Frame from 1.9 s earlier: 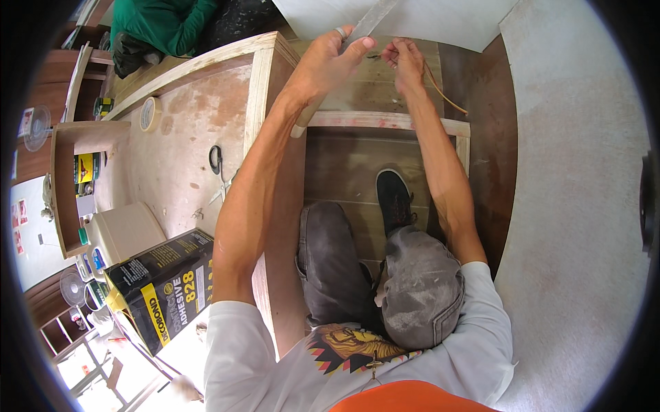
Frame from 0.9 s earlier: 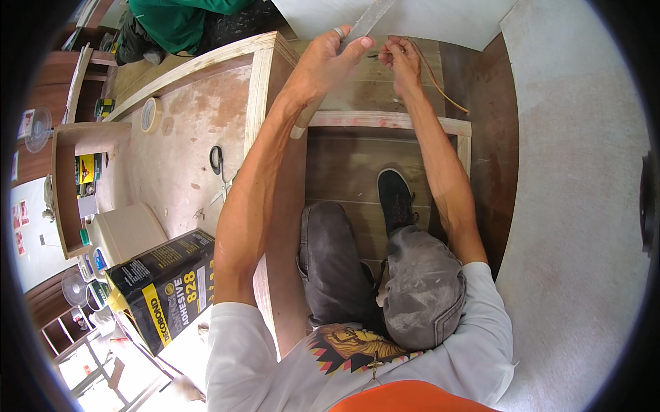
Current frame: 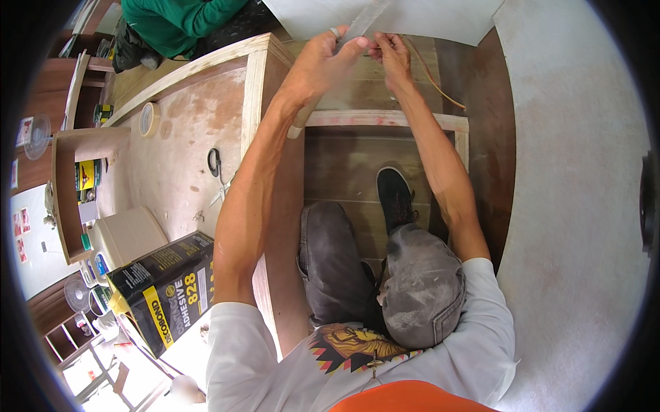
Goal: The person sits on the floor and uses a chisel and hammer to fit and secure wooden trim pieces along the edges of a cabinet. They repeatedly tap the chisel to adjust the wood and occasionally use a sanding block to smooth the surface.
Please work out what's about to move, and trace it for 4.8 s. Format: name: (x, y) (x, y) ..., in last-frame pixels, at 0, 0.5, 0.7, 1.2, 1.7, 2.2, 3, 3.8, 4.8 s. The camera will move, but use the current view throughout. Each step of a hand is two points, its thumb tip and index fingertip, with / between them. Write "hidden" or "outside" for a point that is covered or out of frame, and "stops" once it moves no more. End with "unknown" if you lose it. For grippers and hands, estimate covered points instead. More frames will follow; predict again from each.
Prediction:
metal file with wooden handle: (339, 45) (334, 43) (326, 41) (325, 32) (319, 26) (315, 27) (309, 29) (305, 27) (302, 25)
left hand: (366, 41)/(365, 43) (360, 37)/(360, 42) (353, 31)/(352, 37) (347, 19)/(352, 25) (340, 14)/(346, 19) (337, 11)/(339, 24) (332, 10)/(339, 19) (328, 7)/(334, 16) (321, 6)/(328, 15)
right hand: (374, 34)/(373, 35) (372, 33)/(368, 35) (372, 36)/(368, 36) (366, 32)/(364, 34) (363, 45)/(361, 45) (362, 34)/(359, 36) (355, 47)/(352, 47) (356, 36)/(350, 39) (348, 34)/(347, 37)

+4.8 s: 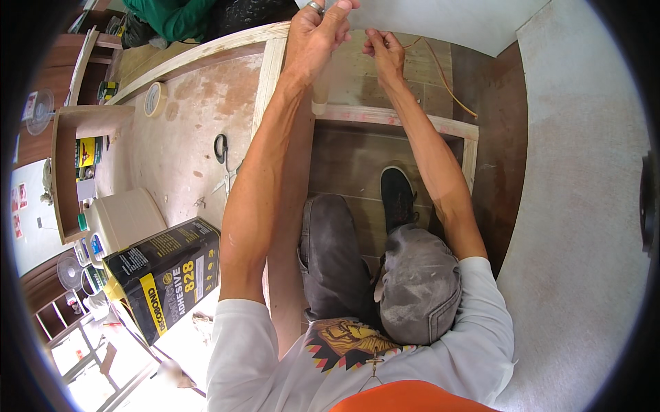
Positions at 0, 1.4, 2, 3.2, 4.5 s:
right hand: (367, 30)/(366, 33) (363, 33)/(362, 36) (361, 31)/(358, 34) (383, 33)/(383, 33) (410, 36)/(409, 38)

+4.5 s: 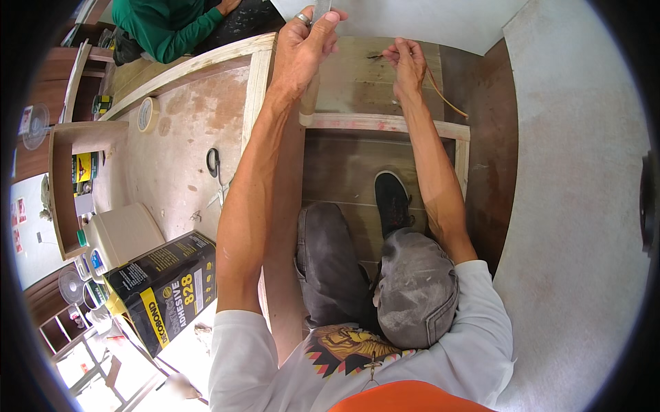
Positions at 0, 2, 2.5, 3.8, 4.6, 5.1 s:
metal file with wooden handle: (313, 26) (305, 24) (305, 25) (392, 114) (410, 83) (400, 71)
left hand: (335, 15)/(343, 21) (349, 18)/(355, 26) (349, 18)/(356, 25) (300, 15)/outside (297, 15)/outside (303, 14)/outside
right hand: (398, 39)/(397, 41) (380, 73)/(371, 61) (363, 73)/(361, 76) (398, 99)/(395, 91) (408, 70)/(411, 63) (398, 57)/(399, 55)

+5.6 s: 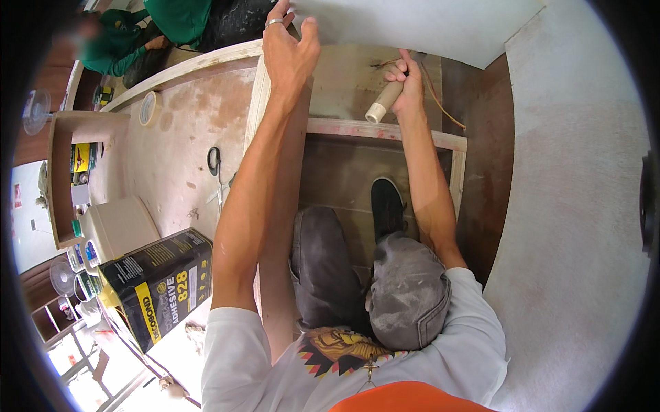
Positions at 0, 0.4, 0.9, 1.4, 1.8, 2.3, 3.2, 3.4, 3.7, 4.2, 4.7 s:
metal file with wooden handle: (401, 75) (435, 84) (419, 123) (394, 127) (231, 92) (223, 111) (198, 138) stops
left hand: (308, 19)/(286, 1) (316, 19)/(290, 1) (314, 15)/outside (321, 15)/outside (332, 26)/(312, 8) (351, 6)/outside (344, 61)/(343, 45) (372, 123)/(371, 107) (350, 223)/(355, 205) (297, 335)/(295, 344) (153, 328)/(145, 325)
right hand: (406, 53)/(405, 60) (436, 68)/(431, 58) (412, 125)/(403, 110) (402, 142)/(386, 130) (255, 80)/(227, 71) (240, 100)/(217, 104) (216, 143)/(218, 133) (236, 134)/(245, 125) stops

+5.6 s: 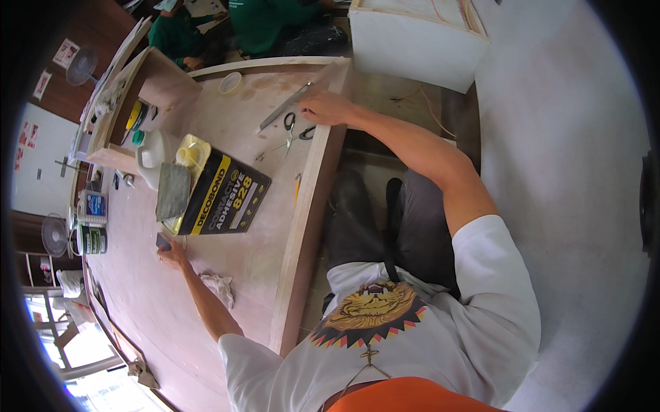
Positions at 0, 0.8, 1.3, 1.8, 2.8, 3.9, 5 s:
dark sanding block: (163, 242) (149, 143) (433, 102) (454, 98) (446, 102) (461, 107) (400, 120)
left hand: (168, 234)/(162, 248) (180, 157)/(157, 144) (372, 87)/(371, 75) (367, 91)/(367, 81) stops
right hand: (305, 115)/(306, 113) (280, 50)/(250, 29) (448, 97)/(435, 91) (473, 103)/(462, 89) (462, 105)/(455, 94) (474, 106)/(469, 98) (400, 109)/(393, 113)

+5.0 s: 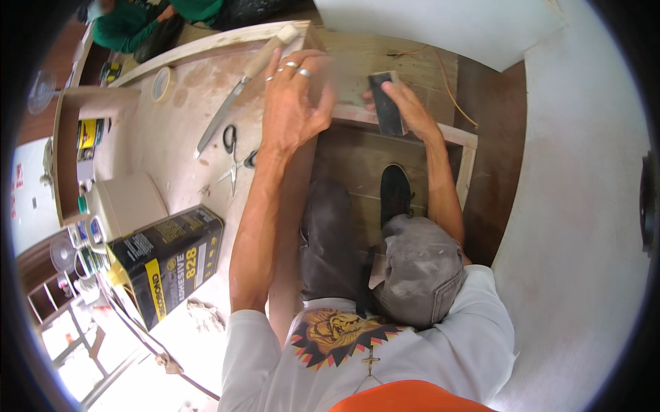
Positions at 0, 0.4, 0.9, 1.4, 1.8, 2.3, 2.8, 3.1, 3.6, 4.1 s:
metal file with wooden handle: (238, 89) (238, 89) (238, 89) (249, 83) (318, 41) (456, 130) (465, 130) (479, 128) (491, 125) (493, 125)
dark sanding block: (387, 103) (362, 114) stops
left hand: (326, 85)/(331, 63) (332, 80)/(335, 63) (342, 89)/(339, 71) (352, 102)/(345, 80) (339, 96)/(337, 80) (453, 112)/(441, 96) (473, 113)/(471, 101) (483, 113)/(479, 99) (493, 104)/(487, 91) (492, 100)/(488, 90)
right hand: (386, 85)/(376, 85) (347, 100)/(351, 91) (365, 64)/(369, 46) (261, 83)/(245, 73) (340, 58)/(336, 48) (452, 136)/(443, 137) (452, 159)/(463, 148) (467, 161)/(474, 151) (487, 153)/(495, 139) (489, 156)/(498, 138)

